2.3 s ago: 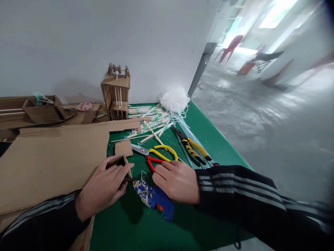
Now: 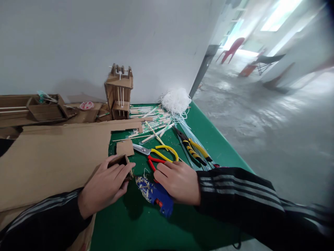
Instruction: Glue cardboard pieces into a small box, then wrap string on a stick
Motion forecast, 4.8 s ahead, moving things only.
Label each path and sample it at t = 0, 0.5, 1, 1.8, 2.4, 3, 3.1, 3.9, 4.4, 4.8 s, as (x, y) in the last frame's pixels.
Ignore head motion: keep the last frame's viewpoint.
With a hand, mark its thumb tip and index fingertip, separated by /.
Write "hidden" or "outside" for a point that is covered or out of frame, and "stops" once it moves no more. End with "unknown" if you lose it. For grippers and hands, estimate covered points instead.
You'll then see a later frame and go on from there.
blue hot glue gun: (157, 195) (202, 158) (248, 93) (208, 118) stops
right hand: (154, 189)/(159, 178) (192, 159)/(196, 153) (224, 98)/(222, 106) (211, 118)/(217, 121) (168, 169)/(168, 169) (150, 168)/(146, 168) (152, 168)/(147, 169) (158, 171)/(161, 180) (152, 182)/(154, 185) (150, 181)/(150, 186)

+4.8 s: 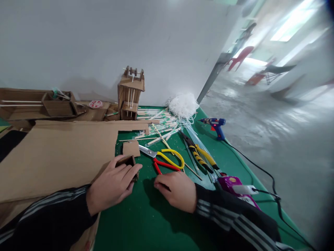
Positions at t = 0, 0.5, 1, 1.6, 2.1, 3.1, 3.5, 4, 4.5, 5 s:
right hand: (157, 185)/(156, 189) (194, 145)/(188, 152) (212, 159)/(184, 135) (188, 173)/(183, 169) (186, 162)/(185, 167) (173, 166)/(166, 157) (166, 173)/(160, 166) (155, 165)/(143, 154) (144, 168)/(126, 151) (143, 171)/(132, 149)

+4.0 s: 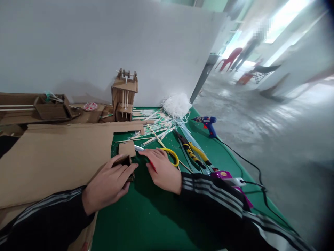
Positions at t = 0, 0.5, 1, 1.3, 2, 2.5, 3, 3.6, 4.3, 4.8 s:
small open cardboard box: (124, 168) (125, 168) (128, 167) (129, 166) (132, 165) (132, 166) (127, 168) stops
left hand: (128, 179)/(138, 166) (128, 180)/(137, 167) (128, 180)/(139, 162) (127, 179)/(139, 162) (126, 177)/(132, 167) (127, 177)/(132, 169) (127, 179)/(133, 174) (127, 180)/(137, 170) stops
right hand: (150, 164)/(138, 153) (139, 167)/(121, 151) (138, 170)/(127, 149) (138, 174)/(127, 151) (138, 174)/(138, 162) (137, 172)/(136, 161) (137, 171)/(128, 158) stops

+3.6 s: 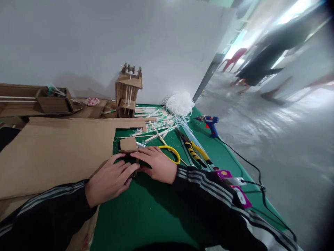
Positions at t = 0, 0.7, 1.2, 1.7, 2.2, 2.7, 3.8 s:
right hand: (139, 166)/(131, 154) (139, 166)/(130, 155) (138, 167)/(130, 155) (139, 166)/(130, 155) (145, 160)/(136, 145) (147, 160)/(133, 149) (149, 156)/(138, 150)

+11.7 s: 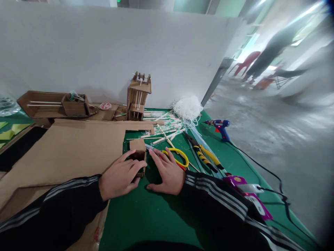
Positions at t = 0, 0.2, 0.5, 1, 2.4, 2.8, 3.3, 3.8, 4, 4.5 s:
small cardboard square: (137, 145) (137, 145) (137, 145) (137, 145) (137, 145) (137, 145) (139, 144) (136, 134) (121, 128) (114, 165)
left hand: (138, 176)/(146, 168) (138, 175)/(147, 167) (138, 175)/(147, 168) (138, 175)/(146, 167) (111, 168)/(117, 149) (120, 146)/(126, 142) (141, 148)/(140, 144) (138, 139)/(139, 131) (123, 135)/(127, 120) (117, 170)/(128, 154)
right hand: (148, 188)/(149, 149) (147, 190)/(149, 150) (147, 189)/(148, 150) (148, 188)/(148, 150) (148, 188)/(149, 151) (148, 189)/(149, 151) (148, 189)/(149, 150) (148, 189)/(149, 150) (145, 189)/(148, 149) (137, 182)/(144, 145)

